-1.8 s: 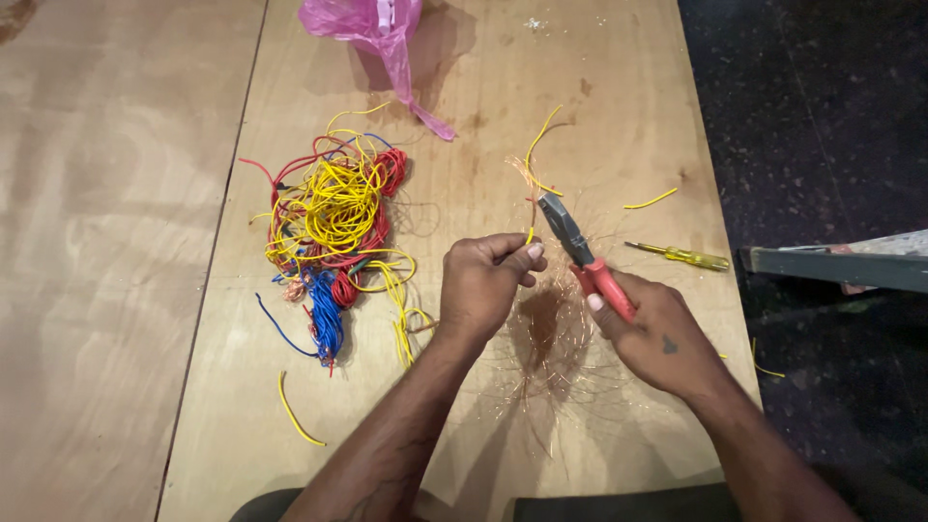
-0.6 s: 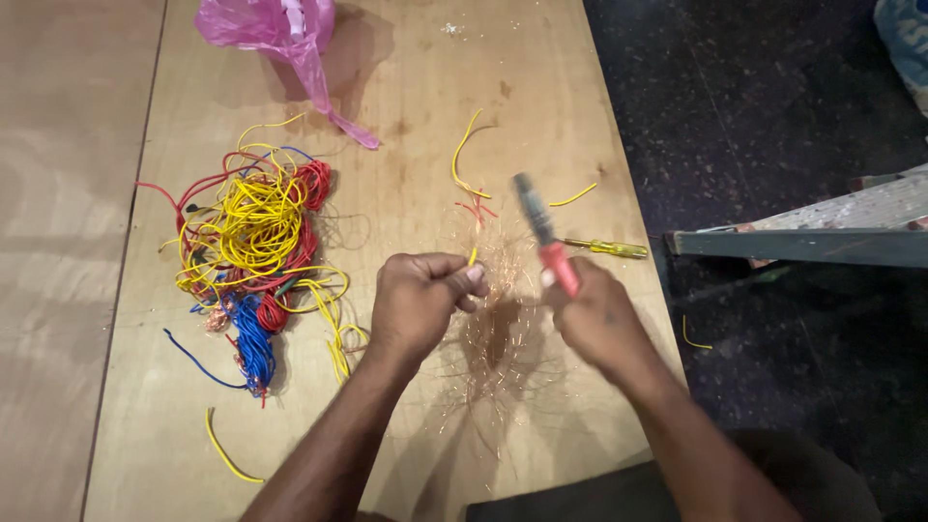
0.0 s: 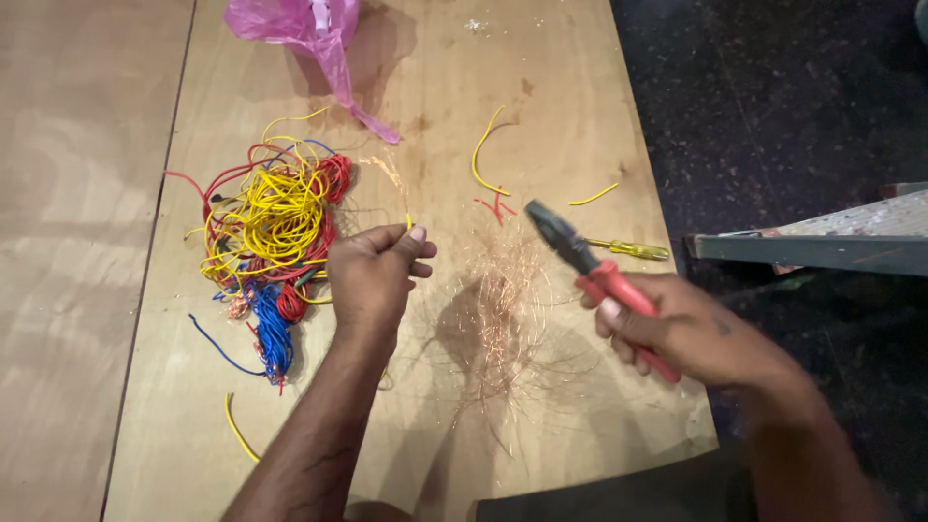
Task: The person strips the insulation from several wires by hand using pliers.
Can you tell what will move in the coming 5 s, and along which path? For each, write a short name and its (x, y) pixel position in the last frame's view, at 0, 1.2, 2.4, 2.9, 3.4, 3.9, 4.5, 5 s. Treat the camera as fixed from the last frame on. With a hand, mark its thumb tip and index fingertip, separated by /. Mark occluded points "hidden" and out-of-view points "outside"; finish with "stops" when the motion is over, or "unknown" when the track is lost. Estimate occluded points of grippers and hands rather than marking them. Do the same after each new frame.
red-handled pliers: (600, 281) (565, 273) (672, 228) (564, 292) (582, 259) (570, 264) (593, 245) (610, 242)
short yellow wire with bare copper ends: (409, 229) (489, 249) (404, 232) (433, 237) (446, 239) (467, 271) (457, 279) (400, 211)
left hand: (420, 231)/(425, 237) (495, 259)/(499, 257) (417, 236)/(421, 243) (440, 242)/(440, 248) (453, 249)/(452, 254) (475, 245)/(489, 257) (462, 246)/(473, 258) (400, 206)/(405, 219)
right hand: (597, 311)/(581, 310) (567, 307)/(559, 272) (671, 244)/(659, 238) (559, 317)/(569, 311) (600, 303)/(593, 245) (579, 302)/(579, 243) (588, 292)/(602, 229) (598, 273)/(602, 241)

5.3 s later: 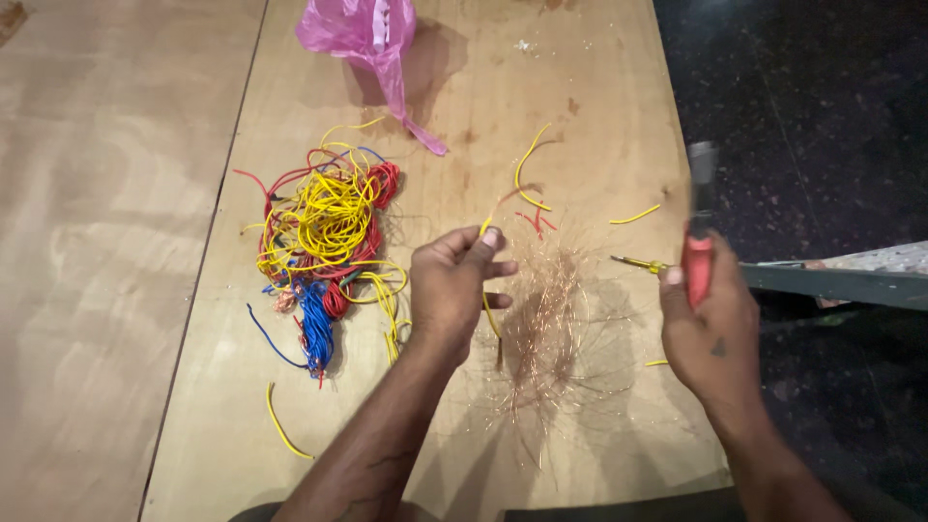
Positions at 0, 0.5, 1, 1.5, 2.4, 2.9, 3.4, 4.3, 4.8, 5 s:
red-handled pliers: (699, 244) (571, 326) (591, 302) (593, 306) (581, 306) (581, 313) (711, 259) (607, 294) (617, 286) (609, 293)
short yellow wire with bare copper ends: (483, 254) (511, 250) (535, 268) (533, 269) (536, 271) (541, 281) (605, 370) (470, 234) (492, 243) (519, 261)
left hand: (490, 231)/(497, 232) (513, 250)/(526, 255) (541, 272)/(550, 278) (538, 276)/(547, 277) (543, 277)/(548, 290) (546, 290)/(548, 307) (575, 384)/(598, 399) (475, 238)/(483, 241) (495, 249)/(501, 254) (522, 268)/(527, 263)
right hand: (665, 278)/(694, 232) (567, 354)/(565, 368) (596, 344)/(584, 308) (596, 341)/(585, 307) (574, 329)/(577, 331) (573, 335)/(565, 336) (689, 263)/(679, 270) (623, 320)/(622, 317) (613, 312)/(620, 278) (598, 328)/(602, 314)

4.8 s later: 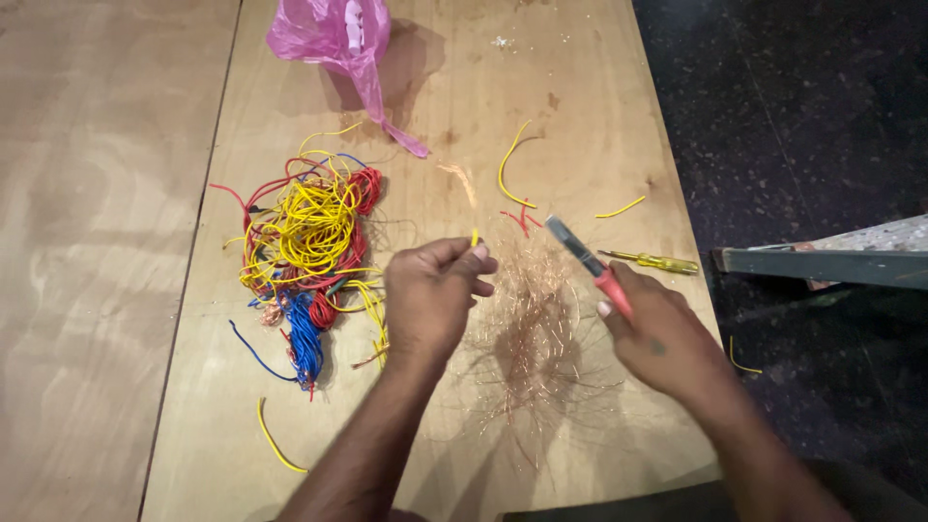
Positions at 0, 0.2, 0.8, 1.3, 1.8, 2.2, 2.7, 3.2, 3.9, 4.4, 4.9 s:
red-handled pliers: (605, 278) (597, 287) (594, 286) (681, 243) (655, 277) (602, 303) (593, 290) (587, 286) (589, 294) (593, 282) (728, 235)
short yellow wire with bare copper ends: (474, 242) (503, 259) (521, 271) (537, 289) (417, 229) (456, 232) (497, 258) (505, 270) (516, 273) (532, 283) (491, 332)
left hand: (478, 248)/(485, 253) (506, 266)/(512, 261) (524, 282)/(527, 281) (541, 301)/(542, 313) (429, 235)/(435, 238) (460, 239)/(465, 239) (501, 267)/(505, 269) (510, 277)/(508, 275) (521, 284)/(518, 281) (534, 292)/(531, 302) (488, 351)/(487, 359)
right hand: (601, 306)/(607, 270) (587, 322)/(591, 307) (598, 314)/(586, 296) (661, 261)/(653, 250) (647, 291)/(638, 313) (598, 322)/(613, 329) (604, 322)/(598, 270) (593, 309)/(585, 278) (589, 314)/(605, 310) (590, 308)/(581, 294) (706, 233)/(688, 248)

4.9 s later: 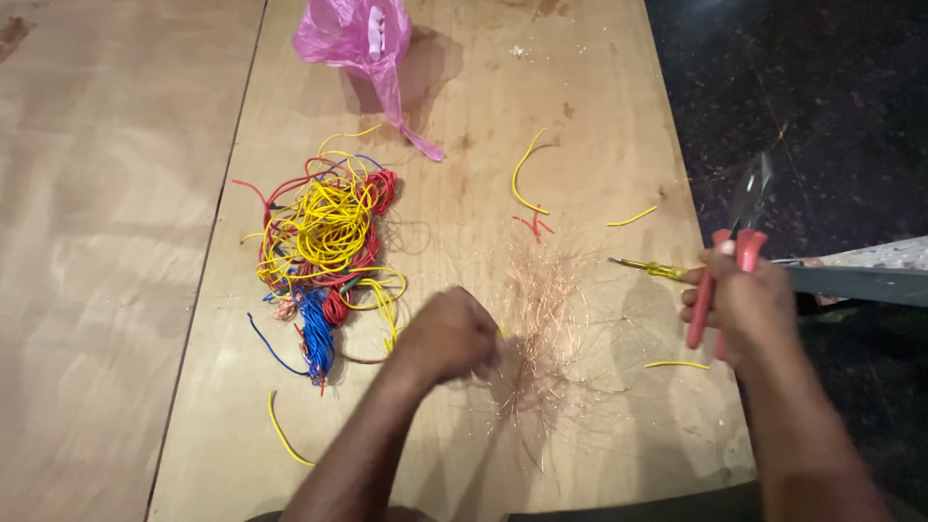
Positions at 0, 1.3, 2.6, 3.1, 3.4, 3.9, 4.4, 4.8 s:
red-handled pliers: (738, 246) (612, 284) (639, 275) (738, 247) (650, 296) (590, 309) (598, 296) (589, 295)
short yellow wire with bare copper ends: (502, 334) (501, 252) (544, 282) (449, 251) (458, 246) (497, 264) (511, 269) (516, 272)
left hand: (497, 353)/(496, 360) (504, 263)/(507, 257) (543, 295)/(545, 296) (460, 259)/(461, 267) (463, 251)/(467, 257) (503, 274)/(503, 279) (516, 280)/(515, 284) (523, 284)/(516, 280)
right hand: (716, 243)/(697, 258) (604, 309)/(608, 291) (631, 292)/(627, 285) (719, 247)/(704, 262) (635, 309)/(623, 316) (600, 335)/(606, 335) (597, 328)/(598, 289) (587, 321)/(577, 272)

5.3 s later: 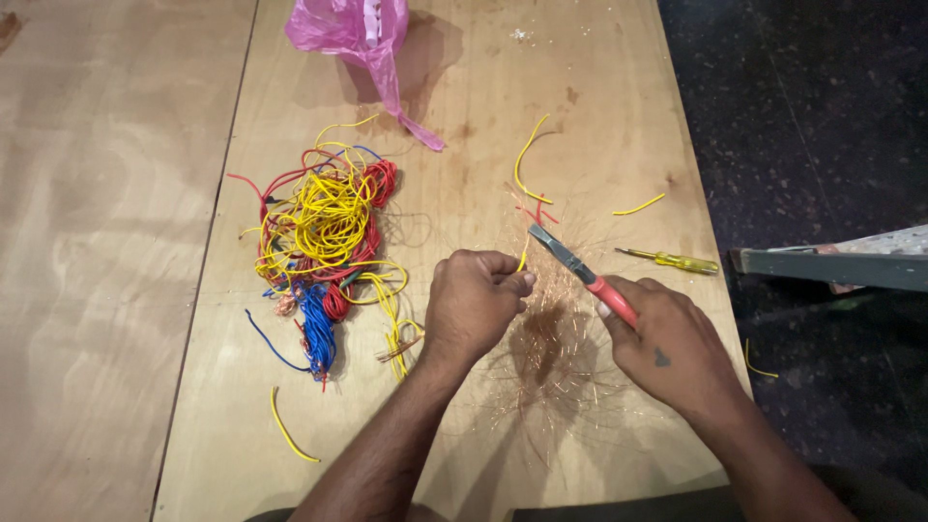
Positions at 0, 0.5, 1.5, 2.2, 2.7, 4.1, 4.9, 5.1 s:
red-handled pliers: (597, 286) (598, 284) (658, 263) (618, 289) (593, 289) (718, 244) (623, 301) (611, 288)
short yellow wire with bare copper ends: (521, 264) (531, 258) (429, 233) (496, 253) (521, 262) (466, 245) (508, 257) (520, 263)
left hand: (529, 277)/(522, 275) (541, 272)/(535, 273) (437, 243)/(437, 246) (503, 266)/(497, 267) (529, 277)/(523, 276) (477, 258)/(470, 266) (515, 265)/(510, 265) (527, 276)/(522, 277)
right hand: (610, 317)/(601, 285) (595, 304)/(604, 304) (639, 282)/(636, 272) (643, 323)/(630, 284) (584, 315)/(577, 289) (697, 250)/(684, 262) (658, 333)/(632, 308) (604, 316)/(600, 293)

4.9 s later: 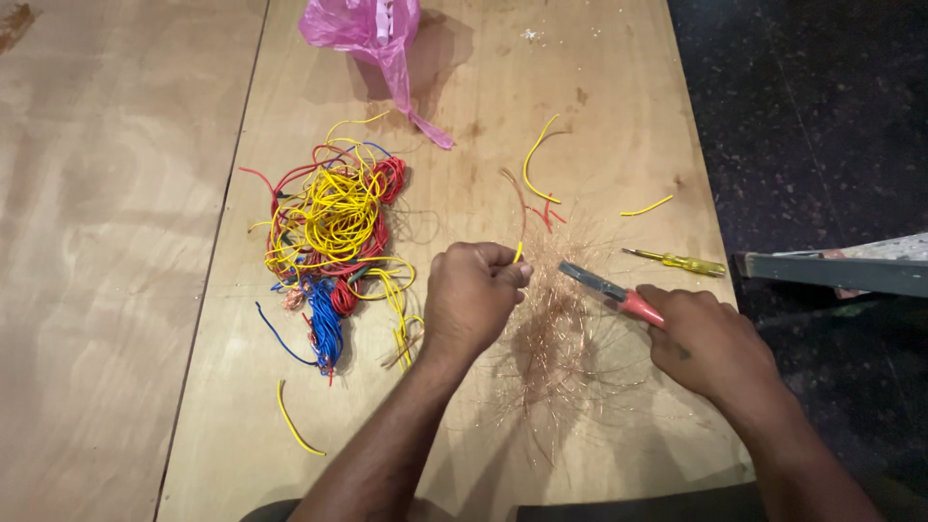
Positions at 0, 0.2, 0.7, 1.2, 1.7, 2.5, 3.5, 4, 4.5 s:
red-handled pliers: (631, 302) (620, 289) (625, 282) (761, 237) (619, 301) (605, 292) (683, 274) (622, 296) (617, 288)
short yellow wire with bare copper ends: (518, 255) (530, 261) (541, 268) (486, 260) (506, 244) (530, 264) (445, 242) (474, 242) (519, 258)
left hand: (525, 263)/(519, 263) (537, 274)/(531, 275) (547, 281)/(540, 279) (497, 275)/(491, 287) (514, 257)/(507, 252) (536, 280)/(526, 274) (456, 252)/(451, 256) (486, 255)/(481, 255) (528, 273)/(522, 268)
right hand: (665, 334)/(640, 309) (612, 315)/(608, 293) (624, 305)/(620, 297) (741, 243)/(727, 247) (635, 330)/(630, 316) (601, 315)/(594, 281) (669, 287)/(657, 287) (641, 323)/(643, 312) (613, 313)/(608, 306)

